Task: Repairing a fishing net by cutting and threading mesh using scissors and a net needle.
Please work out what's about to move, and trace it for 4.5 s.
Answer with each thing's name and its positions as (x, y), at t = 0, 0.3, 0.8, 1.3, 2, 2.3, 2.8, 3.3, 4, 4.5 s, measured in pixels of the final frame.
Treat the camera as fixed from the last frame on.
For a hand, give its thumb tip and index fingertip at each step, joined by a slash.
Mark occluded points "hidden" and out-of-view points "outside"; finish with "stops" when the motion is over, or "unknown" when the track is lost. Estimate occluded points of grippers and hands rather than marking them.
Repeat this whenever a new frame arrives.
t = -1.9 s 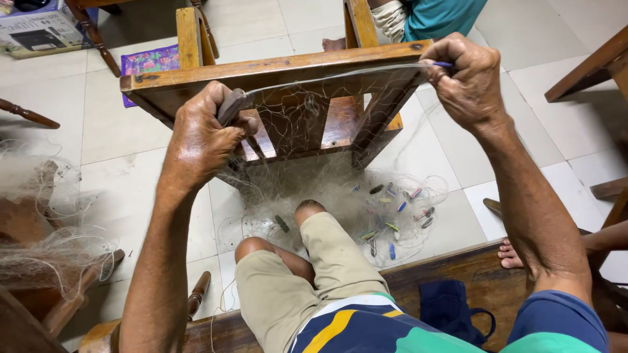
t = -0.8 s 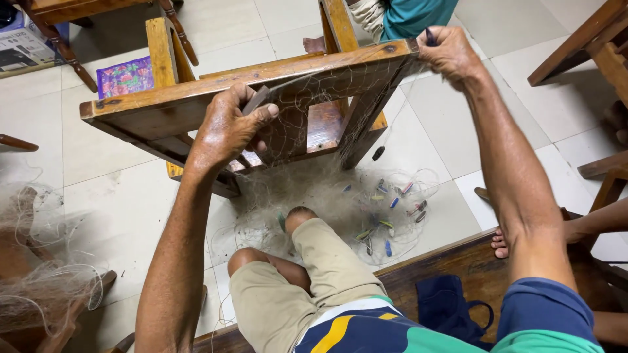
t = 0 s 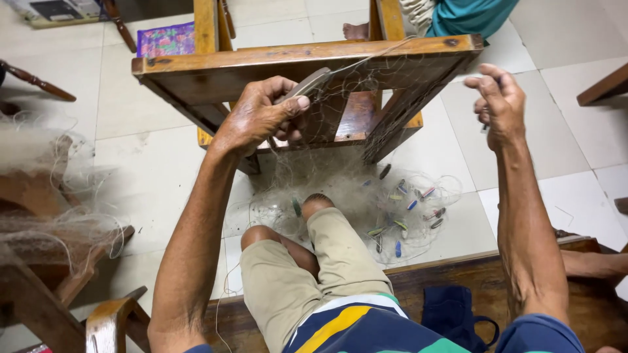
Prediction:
blue net needle: (485, 126) (453, 104) (326, 95) (334, 89) (337, 77) (334, 78) (329, 79) (326, 73) (324, 62) (326, 57)
fishing net with floats and weights: (339, 162) (335, 165) (317, 167) (316, 165) (305, 166) (296, 170) (287, 180) (281, 181) (282, 165) (292, 152)
left hand: (307, 99)/(302, 101) (308, 103)/(301, 107) (307, 115)/(305, 112) (268, 142)/(265, 129) (216, 147)/(220, 144) (181, 140)/(182, 135) (162, 147)/(155, 154) (152, 137)/(169, 135) (142, 89)/(145, 90) (136, 51)/(137, 53)
right hand: (482, 75)/(481, 68) (416, 97)/(424, 76) (320, 100)/(314, 84) (320, 92)/(319, 81) (324, 81)/(322, 72) (316, 81)/(319, 70) (309, 80)/(317, 65) (310, 63)/(307, 48) (312, 50)/(306, 33) (321, 52)/(308, 27)

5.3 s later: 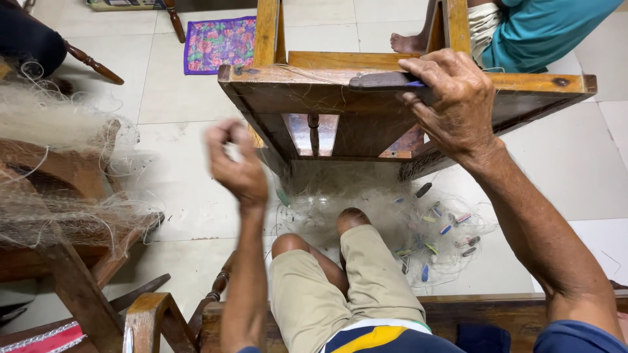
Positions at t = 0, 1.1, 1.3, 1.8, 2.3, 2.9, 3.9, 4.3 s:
blue net needle: (416, 84) (416, 93) (411, 93) (412, 79) (405, 80) (404, 68) (440, 139) (541, 171)
left hand: (240, 126)/(239, 119) (333, 168)/(332, 154) (332, 167)/(330, 153) (336, 174)/(337, 165) (335, 173)/(334, 163) (339, 177)/(338, 163) (334, 177)/(334, 164) (331, 172)/(330, 155)
right hand: (399, 90)/(404, 60) (396, 98)/(406, 70) (396, 86)/(400, 67) (399, 76)/(402, 63) (406, 60)/(397, 47) (398, 57)/(397, 51) (416, 132)/(427, 93) (611, 246)/(566, 212)

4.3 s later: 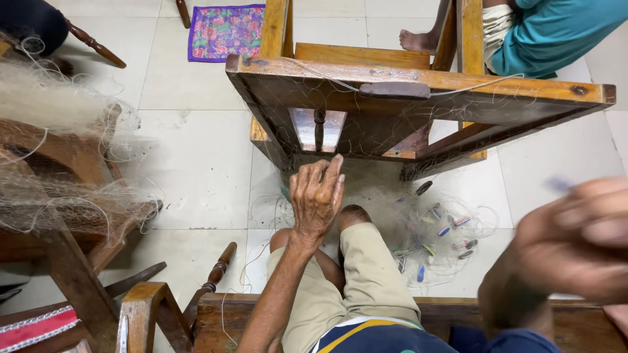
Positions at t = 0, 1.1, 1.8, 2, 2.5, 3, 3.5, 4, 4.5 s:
blue net needle: (561, 185) (341, 233) (256, 251) (255, 257) (213, 197) (112, 347) (264, 288) (346, 242) (322, 130)
red-handled scissors: (122, 338) (122, 338) (122, 338) (122, 338) (122, 338) outside (303, 336) (398, 286) (408, 172)
fishing net with floats and weights: (367, 173) (387, 191) (387, 191) (387, 191) (387, 191) (387, 191) (387, 191) (387, 191) (384, 181)
left hand: (338, 172)/(339, 155) (339, 242)/(344, 232) (257, 262)/(262, 251) (252, 269)/(260, 260) (225, 211)/(209, 199) (129, 337)/(123, 343) (283, 282)/(285, 289) (360, 253)/(360, 241) (347, 122)/(335, 117)
right hand: outside/(586, 229) (340, 239)/(317, 210) (333, 137)/(335, 131) (332, 219)/(332, 210) (324, 251)/(320, 248) (282, 286)/(276, 286) (308, 289)/(298, 296) (365, 289)/(347, 245) (404, 188)/(391, 170)

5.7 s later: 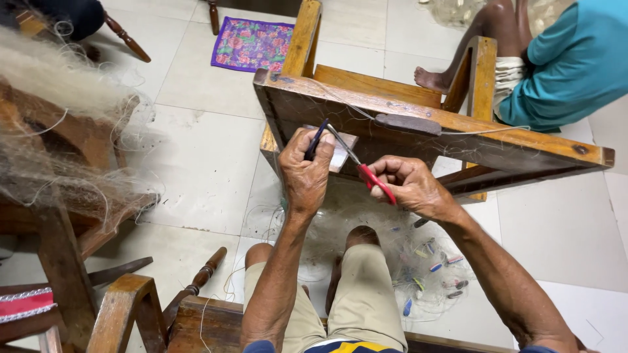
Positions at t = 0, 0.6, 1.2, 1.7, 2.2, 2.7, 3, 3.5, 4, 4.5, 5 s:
blue net needle: (316, 140) (360, 142) (355, 142) (357, 142) (356, 142) (353, 140) (352, 141) (323, 192) (335, 170) (388, 191) (383, 178)
red-handled scissors: (363, 169) (424, 208) (403, 180) (397, 177) (396, 177) (391, 173) (392, 167) (409, 222) (396, 240) (430, 260) (436, 260)
fishing net with floats and weights: (365, 201) (380, 205) (380, 202) (380, 200) (381, 199) (382, 200) (381, 200) (375, 201) (376, 203) (389, 205) (395, 204)
left hand: (330, 134)/(331, 138) (382, 141)/(365, 139) (364, 135)/(362, 135) (365, 135)/(363, 136) (364, 136)/(363, 135) (363, 133)/(362, 133) (357, 136)/(358, 136) (339, 182)/(334, 173) (346, 165)/(342, 151) (401, 186)/(391, 172) (397, 171)/(392, 169)
right hand: (371, 192)/(368, 178) (431, 244)/(416, 215) (409, 204)/(400, 186) (400, 204)/(391, 186) (399, 204)/(389, 185) (390, 201)/(383, 178) (388, 197)/(386, 177) (401, 253)/(407, 222) (387, 267)/(391, 240) (413, 297)/(417, 264) (419, 294)/(424, 262)

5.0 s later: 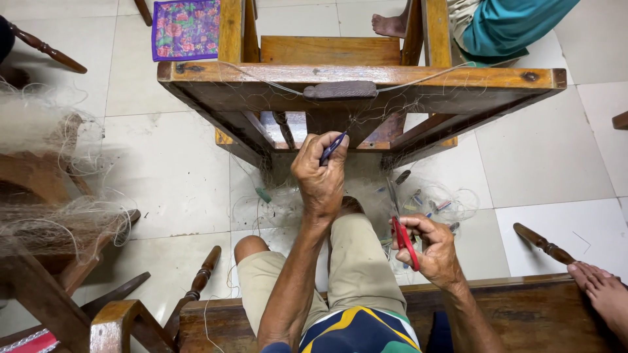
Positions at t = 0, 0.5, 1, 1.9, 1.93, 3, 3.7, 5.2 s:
blue net needle: (333, 148) (331, 158) (338, 165) (314, 165) (310, 163) (342, 155) (341, 152) (346, 140)
red-handled scissors: (398, 221) (387, 202) (376, 192) (381, 201) (385, 204) (397, 211) (429, 177) (434, 164)
left hand: (344, 137)/(340, 136) (339, 148)/(341, 146) (346, 154)/(345, 157) (324, 153)/(326, 147) (320, 151)/(321, 143) (353, 134)/(351, 130) (353, 131)/(350, 130) (361, 130)/(356, 121)
right hand: (395, 254)/(396, 221) (386, 231)/(385, 201) (376, 221)/(375, 193) (378, 226)/(381, 199) (382, 231)/(385, 202) (394, 242)/(395, 210) (408, 200)/(421, 162) (383, 180)/(431, 127)

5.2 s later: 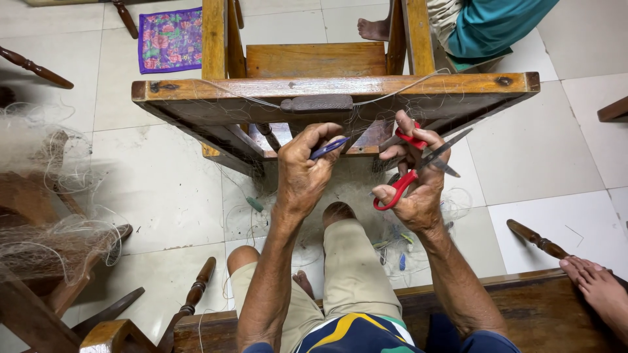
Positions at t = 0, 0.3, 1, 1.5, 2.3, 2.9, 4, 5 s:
red-handled scissors: (417, 169) (413, 177) (410, 178) (394, 217) (358, 192) (359, 185) (355, 179) (360, 183)
left hand: (343, 137)/(338, 128) (346, 138)/(344, 131) (344, 138)/(345, 136) (344, 140)/(345, 140) stops
right hand: (368, 187)/(412, 132) (362, 190)/(412, 138) (362, 198)/(408, 145) (363, 231)/(397, 185) (342, 209)/(357, 176) (344, 200)/(359, 170) (343, 189)/(359, 165) (343, 193)/(360, 169)

